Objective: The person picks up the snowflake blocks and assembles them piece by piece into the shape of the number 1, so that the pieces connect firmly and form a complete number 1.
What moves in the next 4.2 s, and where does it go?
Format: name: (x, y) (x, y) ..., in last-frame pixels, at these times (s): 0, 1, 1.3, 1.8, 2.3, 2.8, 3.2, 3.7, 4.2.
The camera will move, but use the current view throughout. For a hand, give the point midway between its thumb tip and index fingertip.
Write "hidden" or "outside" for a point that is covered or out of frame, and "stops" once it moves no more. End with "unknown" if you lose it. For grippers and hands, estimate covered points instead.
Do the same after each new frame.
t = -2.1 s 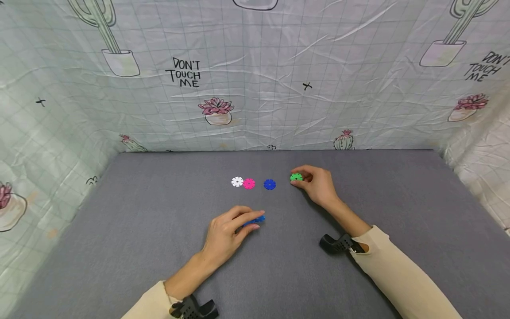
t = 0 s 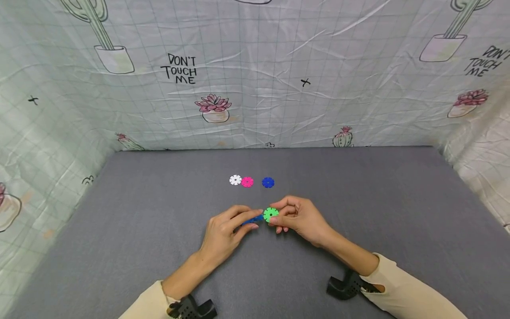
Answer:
multicolored snowflake block chain: (244, 222) (244, 222) (241, 221) (240, 222) (240, 224) (237, 222) (235, 221) (232, 221) (229, 221)
green snowflake block: (271, 214) (269, 220) (268, 220) (268, 221) (268, 221) (266, 220) (263, 218) (259, 219) (257, 218)

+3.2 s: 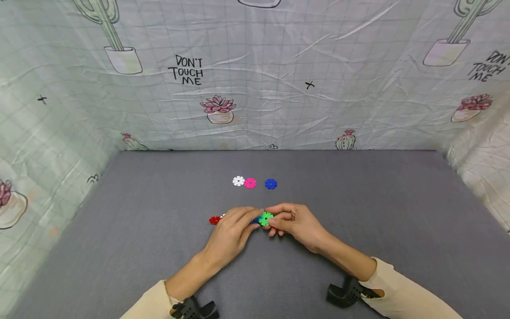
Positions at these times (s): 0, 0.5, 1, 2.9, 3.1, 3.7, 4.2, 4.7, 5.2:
dark blue snowflake block: (271, 183) (271, 183) (271, 183) (271, 184) (272, 183) (273, 188) (275, 203) (275, 212) (272, 217)
right hand: (265, 218) (264, 219) (263, 218) (269, 183) (268, 183) (268, 187) (273, 201) (274, 213) (271, 218)

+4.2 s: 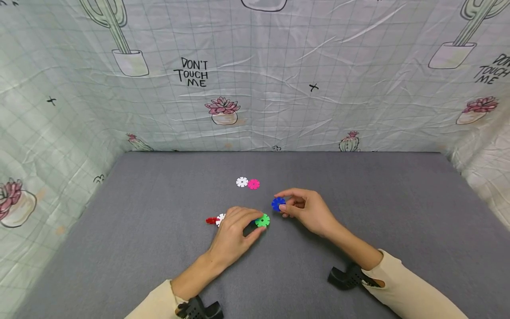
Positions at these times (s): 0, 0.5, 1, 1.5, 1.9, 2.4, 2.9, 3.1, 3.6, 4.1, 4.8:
dark blue snowflake block: (278, 205) (279, 213) (275, 218) (274, 220) (273, 222) (272, 223) (272, 220) (271, 219) (269, 220) stops
right hand: (276, 203) (278, 214) (274, 219) (272, 221) (271, 222) (269, 224) (271, 223) (274, 223) (273, 222) (276, 217) (266, 189)

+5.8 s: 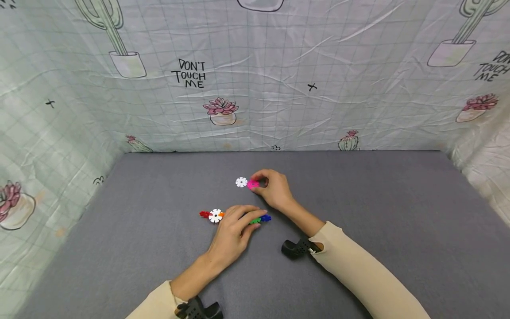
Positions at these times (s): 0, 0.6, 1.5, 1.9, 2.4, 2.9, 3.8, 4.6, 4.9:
pink snowflake block: (253, 183) (257, 185) (272, 199) (280, 206) (281, 217) (276, 221) (271, 219) (269, 217) (267, 218)
right hand: (249, 184) (251, 184) (269, 196) (279, 204) (279, 215) (274, 218) (269, 217) stops

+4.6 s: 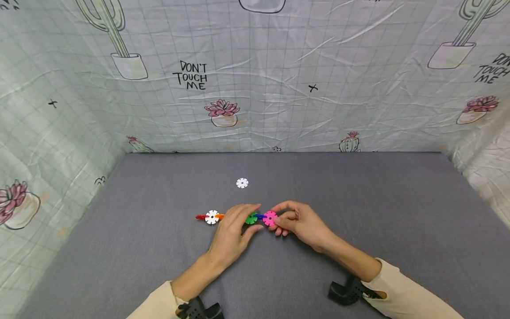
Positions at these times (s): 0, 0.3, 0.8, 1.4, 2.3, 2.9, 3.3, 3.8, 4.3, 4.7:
white snowflake block: (242, 183) (242, 183) (242, 183) (242, 183) (242, 183) (242, 183) (242, 183) (248, 186) (250, 185) (256, 185)
right hand: (272, 216) (269, 218) (267, 219) (268, 218) (266, 184) (245, 181) (239, 184) (241, 187) (245, 186) (253, 185)

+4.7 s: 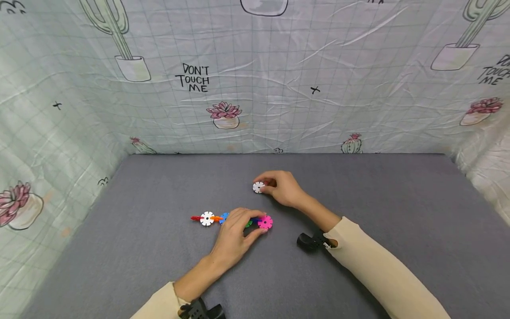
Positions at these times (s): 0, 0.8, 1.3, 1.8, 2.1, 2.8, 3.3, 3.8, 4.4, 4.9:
white snowflake block: (258, 187) (274, 204) (282, 220) (279, 225) (278, 225) (276, 225) (273, 224) (272, 224) stops
right hand: (255, 186) (274, 205) (282, 222) (279, 228) (279, 229) (276, 228) (273, 229) stops

